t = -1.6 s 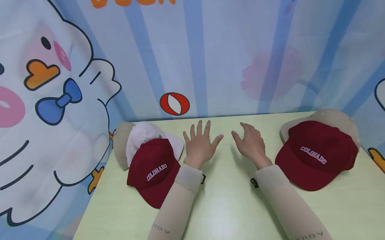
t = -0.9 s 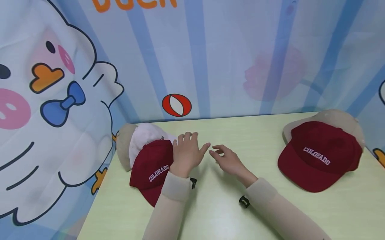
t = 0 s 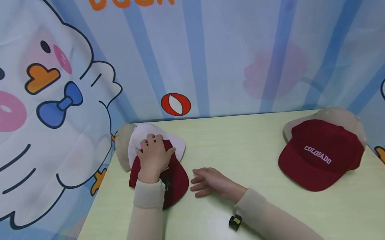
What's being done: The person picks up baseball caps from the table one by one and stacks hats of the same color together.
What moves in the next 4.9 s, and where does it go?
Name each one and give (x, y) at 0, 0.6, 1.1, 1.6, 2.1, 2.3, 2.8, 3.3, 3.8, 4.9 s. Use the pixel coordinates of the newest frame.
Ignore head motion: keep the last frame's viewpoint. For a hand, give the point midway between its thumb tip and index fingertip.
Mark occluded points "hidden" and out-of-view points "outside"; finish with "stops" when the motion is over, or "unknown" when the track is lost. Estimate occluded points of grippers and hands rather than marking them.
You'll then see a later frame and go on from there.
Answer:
dark red Colorado cap: (168, 176) (166, 174) (167, 173) (170, 168) (176, 164) (179, 163) (189, 164) (205, 170) (211, 170) (223, 156)
left hand: (170, 142) (161, 142) (162, 142) (170, 138) (178, 134) (182, 134) (195, 133) (213, 136) (216, 132) (210, 130)
right hand: (193, 168) (192, 169) (192, 168) (193, 167) (198, 166) (200, 165) (209, 149) (212, 136) (216, 139) (235, 130)

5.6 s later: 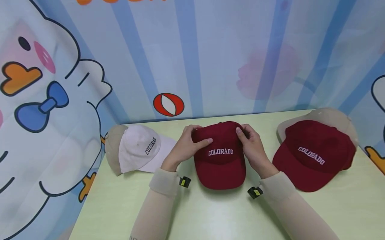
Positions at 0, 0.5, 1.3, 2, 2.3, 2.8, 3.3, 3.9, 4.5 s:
dark red Colorado cap: (220, 155) (217, 152) (209, 143) (208, 139) (208, 139) (208, 139) (208, 139) stops
left hand: (205, 132) (203, 131) (195, 122) (197, 120) (198, 120) (197, 120) (195, 120) (209, 119) (237, 131)
right hand: (232, 128) (229, 128) (221, 121) (219, 119) (219, 119) (218, 119) (221, 118) (230, 121) (250, 126)

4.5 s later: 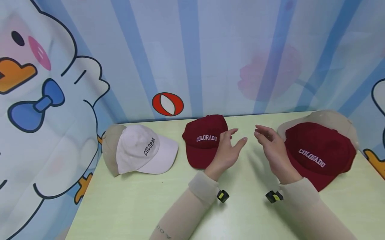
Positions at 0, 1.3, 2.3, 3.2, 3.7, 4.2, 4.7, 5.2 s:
dark red Colorado cap: (318, 155) (318, 155) (312, 160) (306, 158) (303, 156) (291, 161) (277, 166) (265, 169)
left hand: (237, 132) (265, 157) (269, 158) (264, 161) (261, 160) (254, 142) (256, 130) (244, 131)
right hand: (251, 127) (311, 135) (330, 138) (317, 133) (315, 131) (299, 132) (281, 135) (267, 136)

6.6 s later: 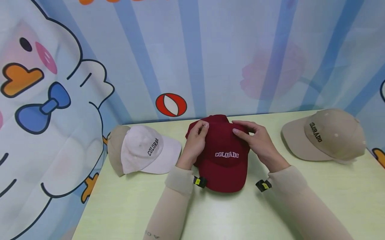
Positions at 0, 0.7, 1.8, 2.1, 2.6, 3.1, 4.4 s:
dark red Colorado cap: (224, 156) (216, 151) stops
left hand: (208, 126) (198, 125) (195, 124) (194, 125) (193, 125) (181, 126) (132, 136)
right hand: (230, 125) (220, 123) (218, 128) (219, 128) (220, 129) (213, 132) (180, 157)

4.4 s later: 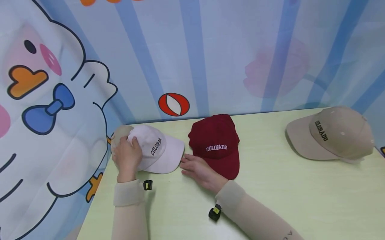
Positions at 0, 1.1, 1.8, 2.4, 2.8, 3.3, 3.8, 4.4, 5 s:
white Colorado cap: (154, 149) (156, 144) (161, 141) (184, 144) (195, 144) (216, 148) (236, 147) (259, 147) (270, 144)
left hand: (136, 136) (142, 123) (149, 118) (176, 118) (191, 118) (214, 120) (230, 120) (241, 118) (244, 122)
right hand: (183, 156) (181, 155) (190, 150) (197, 128) (205, 119) (222, 114) (240, 119) (258, 119) (275, 118)

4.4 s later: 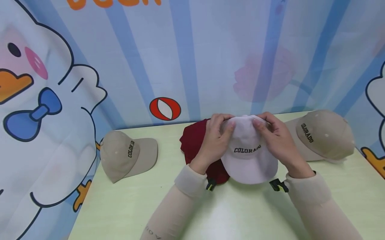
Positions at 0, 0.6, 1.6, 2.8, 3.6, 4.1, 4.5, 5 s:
white Colorado cap: (248, 149) (259, 146) (258, 150) (258, 150) (255, 147) stops
left hand: (232, 122) (235, 125) (236, 133) (237, 133) (253, 133) (273, 142) (277, 144) (283, 148)
right hand: (248, 122) (263, 121) (261, 124) (262, 121) (281, 121) (308, 120) (331, 120) (334, 123)

